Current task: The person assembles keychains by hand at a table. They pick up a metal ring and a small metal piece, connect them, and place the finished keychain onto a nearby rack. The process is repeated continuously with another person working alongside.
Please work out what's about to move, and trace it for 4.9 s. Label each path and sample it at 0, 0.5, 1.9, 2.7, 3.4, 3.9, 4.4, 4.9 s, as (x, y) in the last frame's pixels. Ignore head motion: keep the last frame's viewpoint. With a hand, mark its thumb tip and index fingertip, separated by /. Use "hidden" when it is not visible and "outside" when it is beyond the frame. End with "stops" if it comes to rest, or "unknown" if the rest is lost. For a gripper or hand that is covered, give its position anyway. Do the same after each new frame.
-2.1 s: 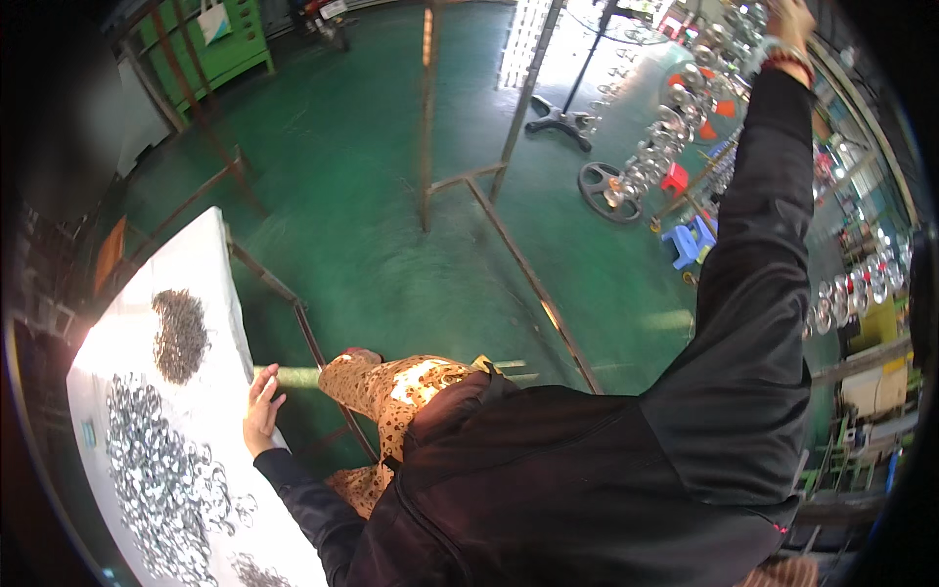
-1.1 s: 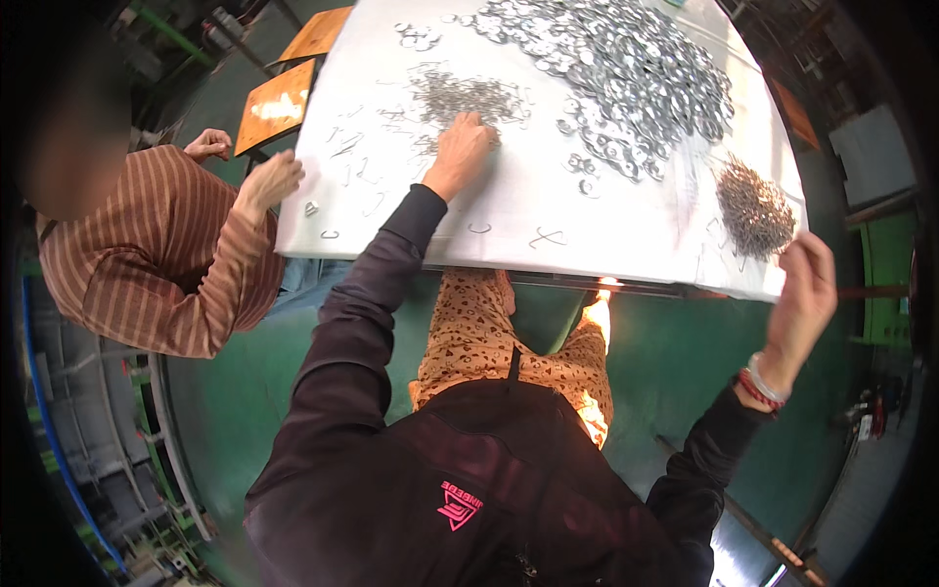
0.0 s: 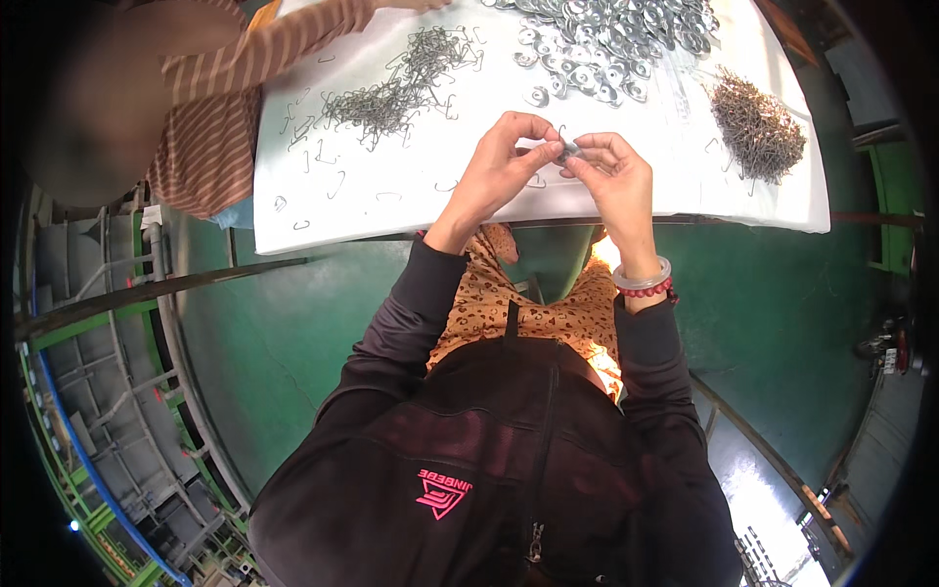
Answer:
chain of silver metal discs and wire hooks: (568, 150) (543, 191) (583, 164) (587, 216) (587, 225) (589, 206) (599, 219) (599, 228)
silver metal disc: hidden hidden (567, 107) (567, 107) (567, 107) (601, 182) hidden hidden
left hand: (558, 146)/(553, 142) (532, 180)/(530, 177) (442, 117)/(444, 110) (583, 203)/(581, 199) (579, 220)/(579, 214) (584, 202)/(571, 181) (513, 149)/(500, 134) (452, 120)/(451, 118)
right hand: (574, 158)/(573, 142) (566, 105)/(558, 94) (604, 162)/(602, 141) (604, 212)/(609, 199) (579, 113)/(572, 93) (610, 186)/(613, 146) (620, 223)/(622, 200) (620, 235)/(616, 214)

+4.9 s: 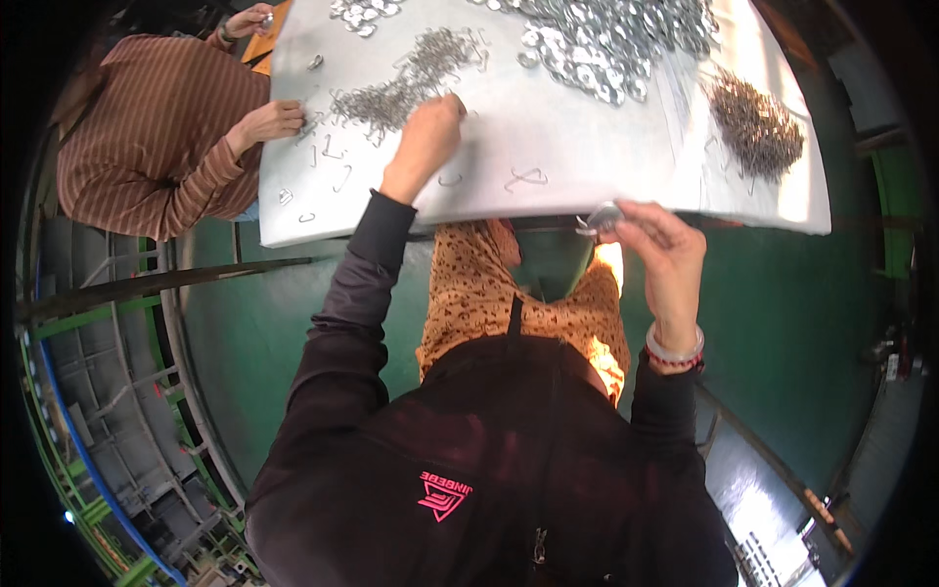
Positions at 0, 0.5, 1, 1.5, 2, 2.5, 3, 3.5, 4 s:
chain of silver metal discs and wire hooks: (599, 220) (600, 232) (601, 218) (596, 220) (610, 193) (592, 213) (600, 234) (589, 233) (601, 218)
silver metal disc: hidden hidden hidden (614, 96) (621, 178) hidden hidden hidden hidden
left hand: (456, 117)/(456, 116) (599, 216)/(596, 211) (591, 215)/(594, 209) (586, 210)/(593, 207) (601, 202)/(592, 188) (460, 154)/(458, 137) (412, 116)/(414, 114) (581, 205)/(581, 206) (581, 218)/(585, 214)
right hand: (620, 227)/(616, 206) (620, 230)/(622, 212) (635, 193)/(632, 180) (605, 103)/(618, 91) (630, 188)/(632, 163) (626, 213)/(626, 189) (629, 235)/(629, 210) (610, 231)/(615, 209) (632, 198)/(625, 186)

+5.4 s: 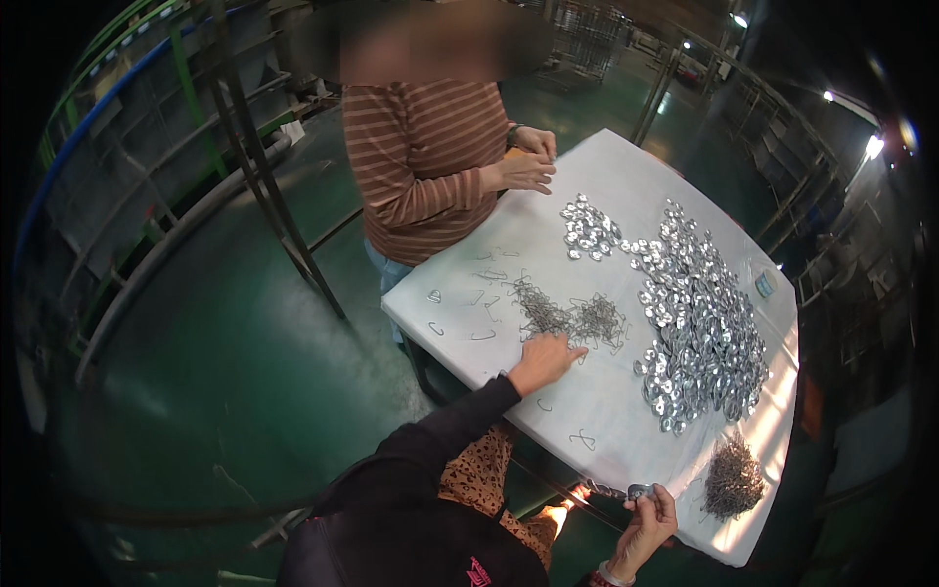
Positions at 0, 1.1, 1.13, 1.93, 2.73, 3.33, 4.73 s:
silver metal disc: hidden hidden hidden hidden (662, 443) (642, 489) hidden
left hand: (583, 359)/(562, 356) (614, 413)/(610, 411) (615, 419)/(611, 417) (625, 502)/(633, 496) (622, 485)/(628, 480) (615, 495)/(623, 480) (637, 482)/(638, 479)
right hand: (644, 497)/(655, 484) (642, 514)/(654, 500) (642, 515)/(654, 501) (632, 507)/(642, 499) (663, 447)/(667, 432) (644, 497)/(657, 484) (633, 499)/(644, 491)

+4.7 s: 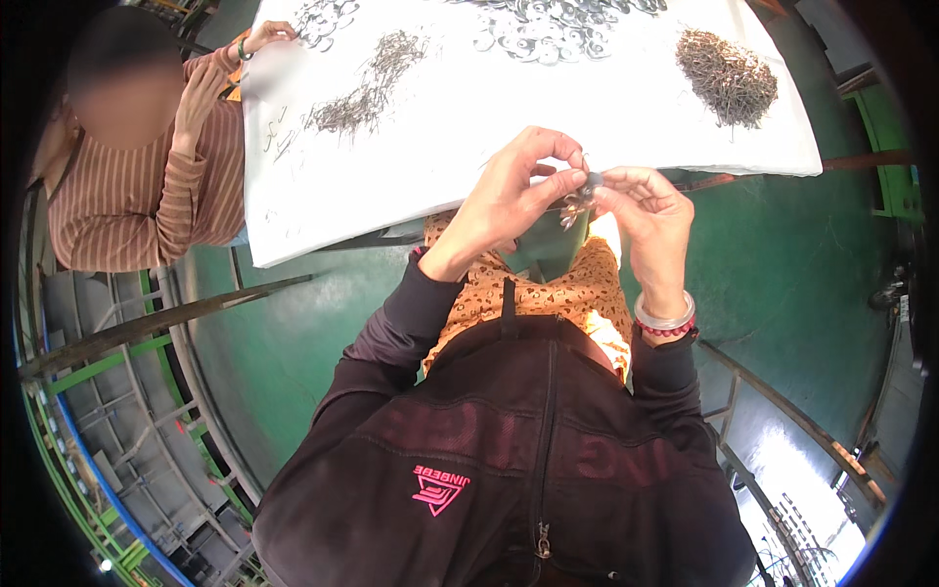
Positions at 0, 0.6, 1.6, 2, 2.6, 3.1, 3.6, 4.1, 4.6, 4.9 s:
chain of silver metal discs and wire hooks: (577, 200) (582, 200) (564, 198) (569, 199) (566, 208) (587, 187) (590, 189) (582, 180) (567, 200) (574, 202)
silver metal disc: hidden hidden hidden hidden hidden hidden (603, 39) (591, 155) hidden hidden
left hand: (577, 173)/(577, 166) (562, 199)/(566, 192) (513, 148)/(497, 127) (398, 99)/(400, 99) (568, 179)/(568, 172) (579, 187)/(583, 176) (570, 188)/(580, 184) (581, 181)/(571, 168) (497, 131)/(490, 113) (411, 100)/(407, 103)
right hand: (599, 193)/(604, 173) (605, 60)/(596, 47) (601, 184)/(601, 161) (599, 200)/(596, 174) (592, 194)/(593, 170) (596, 190)/(593, 172) (601, 58)/(599, 39) (604, 164)/(606, 136) (611, 187)/(612, 158) (607, 195)/(607, 167)

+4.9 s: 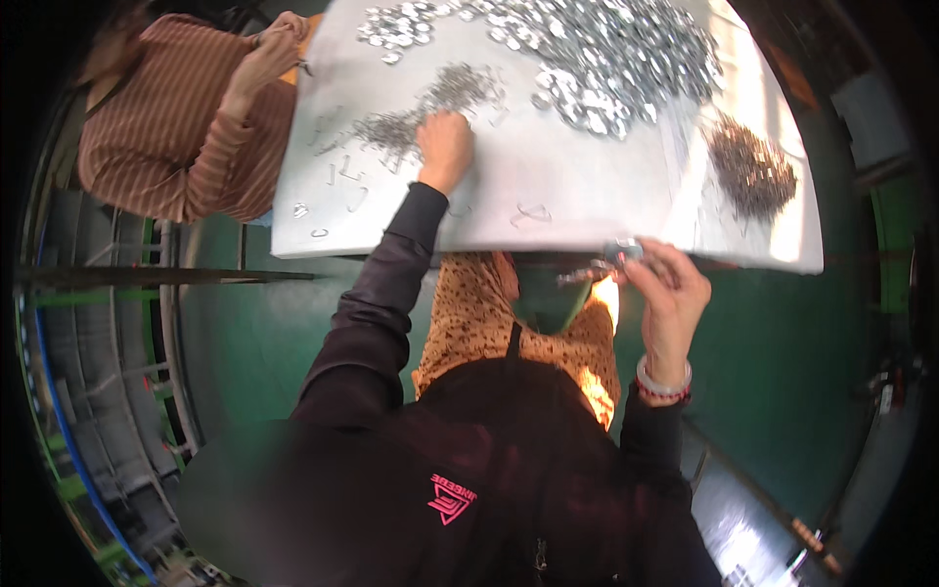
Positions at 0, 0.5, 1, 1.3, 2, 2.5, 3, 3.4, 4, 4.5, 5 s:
chain of silver metal discs and wire hooks: (602, 264) (607, 259) (612, 254) (622, 248) (606, 244) (608, 237) (592, 247) (610, 245) (607, 251) (628, 246) (621, 245)
silver metal disc: hidden hidden hidden hidden (623, 200) (627, 225) hidden hidden hidden hidden hidden
left hand: (463, 131)/(459, 133) (592, 207)/(594, 204) (619, 238)/(619, 229) (604, 254)/(608, 248) (600, 238)/(602, 233) (605, 247)/(600, 224) (449, 128)/(451, 124) (501, 102)/(494, 99) (628, 223)/(631, 218) (629, 231)/(632, 224) (621, 266)/(627, 258)
right hand: (631, 263)/(636, 239) (635, 255)/(640, 234) (625, 255)/(632, 234) (659, 210)/(656, 198) (632, 206)/(632, 179) (632, 233)/(642, 207) (623, 247)/(628, 223) (644, 234)/(649, 210) (639, 239)/(643, 217) (637, 243)/(646, 224) (619, 143)/(617, 121)

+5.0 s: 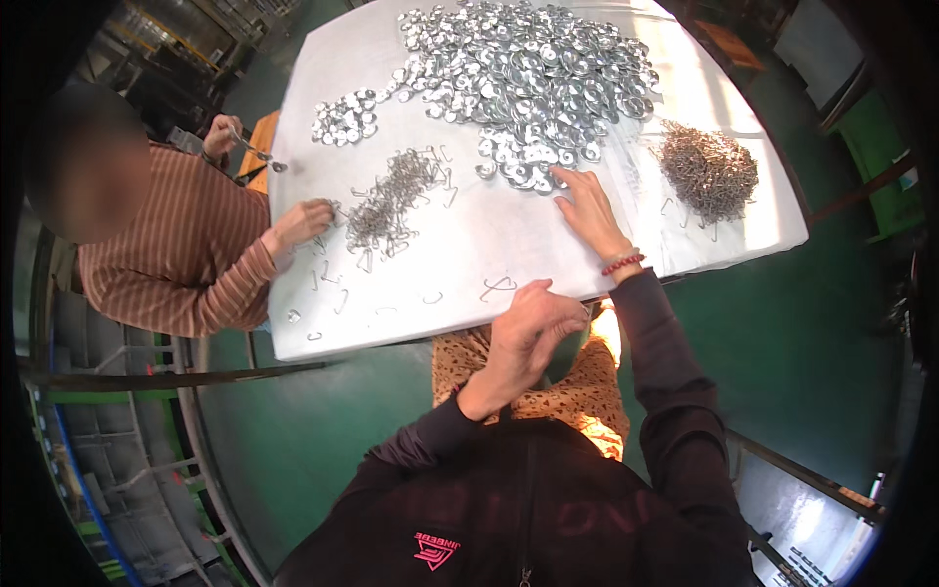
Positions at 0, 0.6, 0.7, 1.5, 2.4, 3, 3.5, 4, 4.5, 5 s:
chain of silver metal discs and wire hooks: (576, 302) (572, 302) (583, 297) (546, 318) (572, 322) (585, 309) (581, 302) (591, 301) (563, 315) (580, 304)
silver metal disc: (559, 179) (579, 284) hidden hidden hidden hidden hidden hidden hidden hidden
silver metal disc: hidden hidden hidden hidden hidden (558, 177) (588, 261) (606, 287) hidden hidden
left hand: (577, 324)/(579, 316) (568, 315)/(570, 308) (572, 315)/(573, 303) (399, 253)/(397, 250) (574, 303)/(576, 293) (565, 313)/(577, 308) (580, 306)/(581, 301) (593, 314)/(580, 297) (387, 245)/(390, 244) (526, 262)/(530, 254)
right hand: (565, 191)/(558, 170) (590, 295)/(588, 266) (593, 304)/(597, 274) (585, 303)/(581, 287) (600, 305)/(595, 292) (555, 179)/(564, 165) (593, 268)/(591, 243) (614, 296)/(618, 275) (611, 302)/(612, 282) (608, 286)/(610, 260)

